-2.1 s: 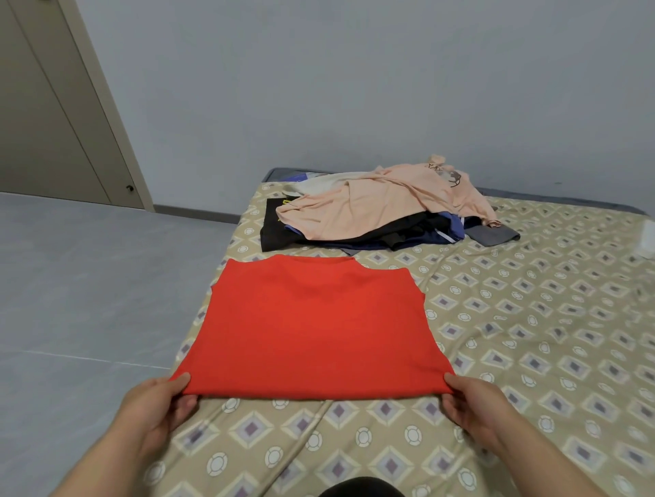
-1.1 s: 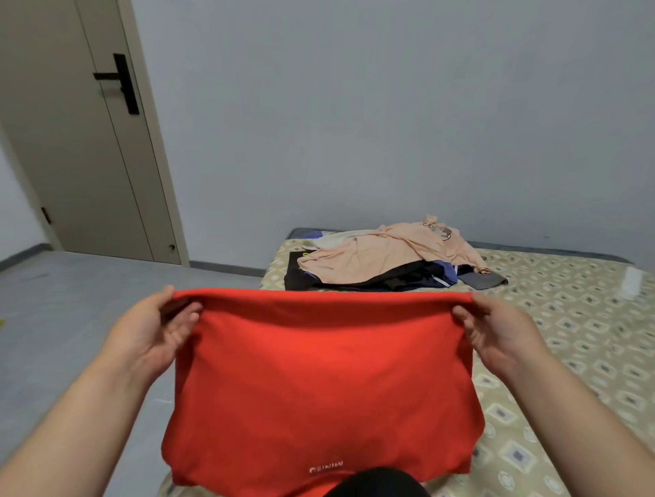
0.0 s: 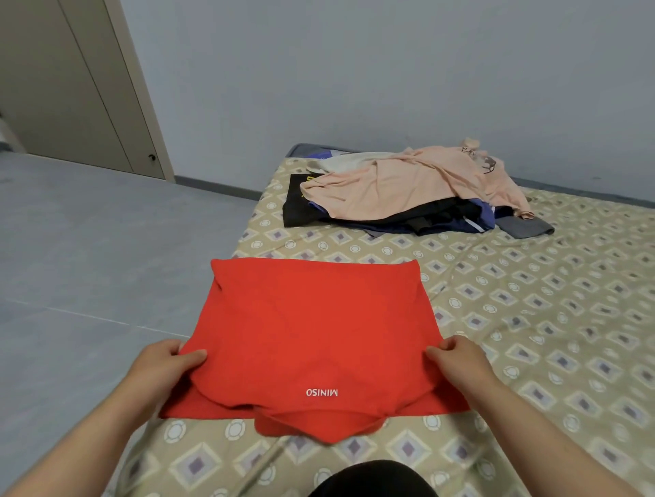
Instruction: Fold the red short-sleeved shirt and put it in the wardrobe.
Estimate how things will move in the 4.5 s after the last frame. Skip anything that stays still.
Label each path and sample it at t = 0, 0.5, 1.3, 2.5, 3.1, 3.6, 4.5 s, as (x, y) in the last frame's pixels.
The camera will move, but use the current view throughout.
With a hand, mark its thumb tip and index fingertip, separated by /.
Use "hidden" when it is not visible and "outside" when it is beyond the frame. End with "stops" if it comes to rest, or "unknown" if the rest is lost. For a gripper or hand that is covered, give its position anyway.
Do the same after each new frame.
left hand: (205, 355)/(194, 362) (267, 416)/(254, 409) (253, 395)/(245, 414) (236, 267)/(239, 264) (236, 266)/(236, 259) (211, 335)/(209, 336) (289, 421)/(284, 381)
right hand: (427, 349)/(436, 353) (363, 426)/(358, 409) (384, 384)/(397, 381) (403, 273)/(411, 281) (410, 266)/(404, 268) (410, 311)/(414, 317) (425, 337)/(426, 330)

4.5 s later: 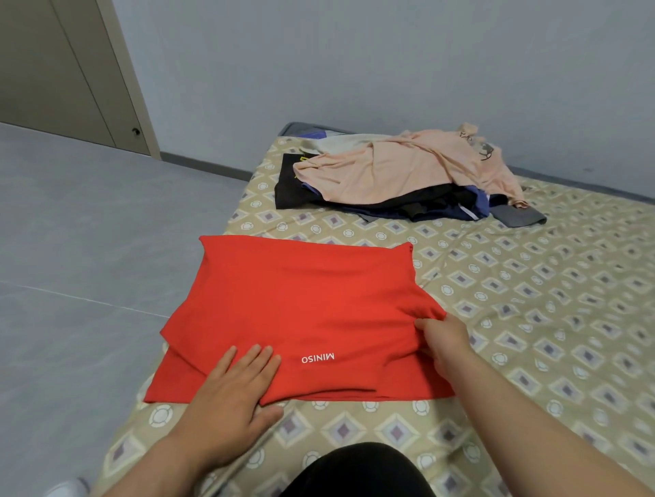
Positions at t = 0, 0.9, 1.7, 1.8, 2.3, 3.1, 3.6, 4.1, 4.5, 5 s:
red short-sleeved shirt: (305, 318) (254, 305) (258, 299) (258, 291) (243, 303) (239, 315) (207, 372) (183, 443) (189, 413) (220, 380)
left hand: (279, 406)/(274, 365) (204, 325)/(218, 319) (246, 272)/(247, 277) (266, 273)/(255, 278) (191, 276)/(194, 272) (191, 363)/(189, 369) (108, 426)/(102, 391) (54, 465)/(85, 430) (121, 408)/(111, 411) (145, 371)/(139, 385)
right hand: (417, 324)/(419, 317) (244, 321)/(259, 286) (244, 326)/(252, 316) (241, 323)/(247, 313) (185, 336)/(180, 328) (270, 351)/(277, 349) (252, 407)/(265, 359) (259, 414)/(249, 418) (230, 385)/(247, 381) (287, 350)/(298, 354)

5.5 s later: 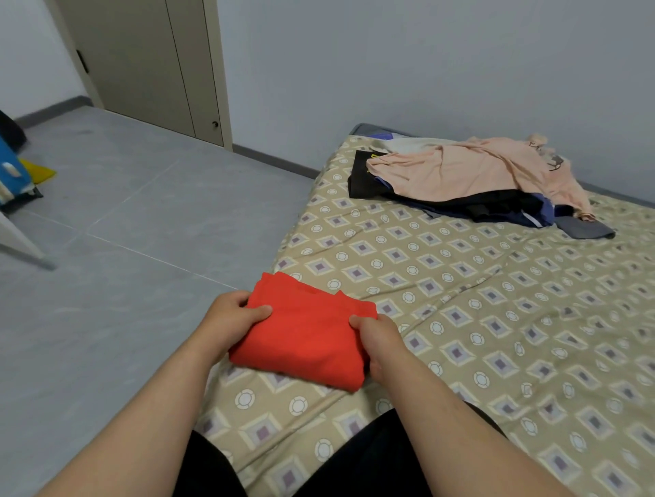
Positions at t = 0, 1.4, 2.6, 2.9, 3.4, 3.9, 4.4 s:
red short-sleeved shirt: (305, 332) (306, 332) (270, 292) (216, 229) (118, 162) outside hidden
left hand: (272, 309)/(269, 309) (296, 305)/(283, 277) (228, 281)/(239, 283) (177, 240)/(184, 235) (73, 177)/(59, 169) outside unknown
right hand: (351, 322)/(353, 319) (336, 312)/(352, 297) (311, 257)/(329, 239) (247, 205)/(256, 178) (158, 138)/(168, 114) outside unknown

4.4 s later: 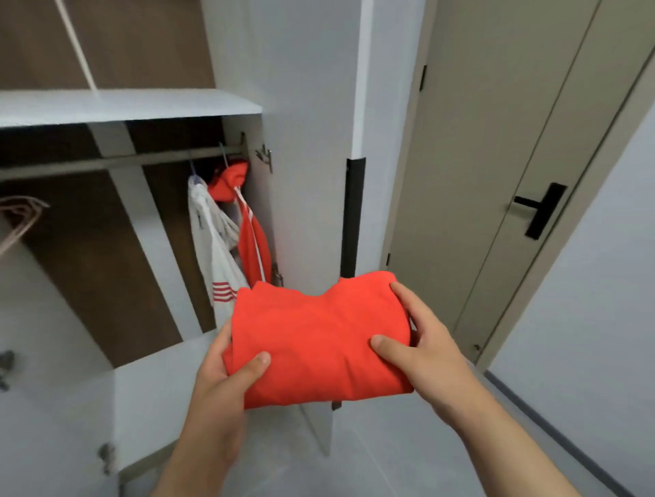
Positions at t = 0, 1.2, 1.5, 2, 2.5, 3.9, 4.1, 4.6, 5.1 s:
red short-sleeved shirt: (319, 343) (169, 133) (203, 118) (204, 120) (209, 114) (204, 103) (202, 103) (197, 96) (210, 90)
left hand: (283, 361)/(251, 311) (113, 94)/(83, 56) (142, 83)/(139, 58) (168, 82)/(144, 70) (186, 92)/(165, 87) (186, 90)/(165, 84) (185, 92)/(164, 80) (156, 87)/(152, 90) (164, 77)/(167, 70)
right hand: (369, 340)/(387, 278) (198, 97)/(194, 61) (214, 83)/(213, 59) (202, 84)/(212, 82) (212, 91)/(223, 92) (198, 87)/(215, 83) (199, 88)/(214, 81) (196, 79)/(202, 74) (192, 79)/(193, 66)

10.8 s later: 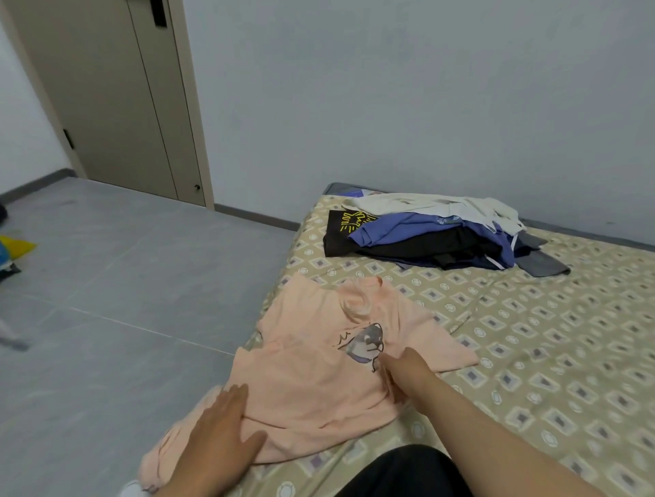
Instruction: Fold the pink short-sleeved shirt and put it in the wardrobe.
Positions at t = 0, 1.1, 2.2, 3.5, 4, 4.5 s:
pink short-sleeved shirt with cartoon print: (317, 371) (277, 388) (271, 403) (305, 390) (343, 381) (461, 353)
left hand: (268, 424)/(246, 372) (259, 390)/(244, 351) (268, 374)/(266, 341) (290, 267)/(283, 283) (260, 209)/(268, 270) (415, 323)/(400, 303)
right hand: (378, 357)/(390, 364) (325, 369)/(323, 349) (305, 412)/(294, 395) (393, 343)/(389, 330) (459, 246)/(486, 256) outside

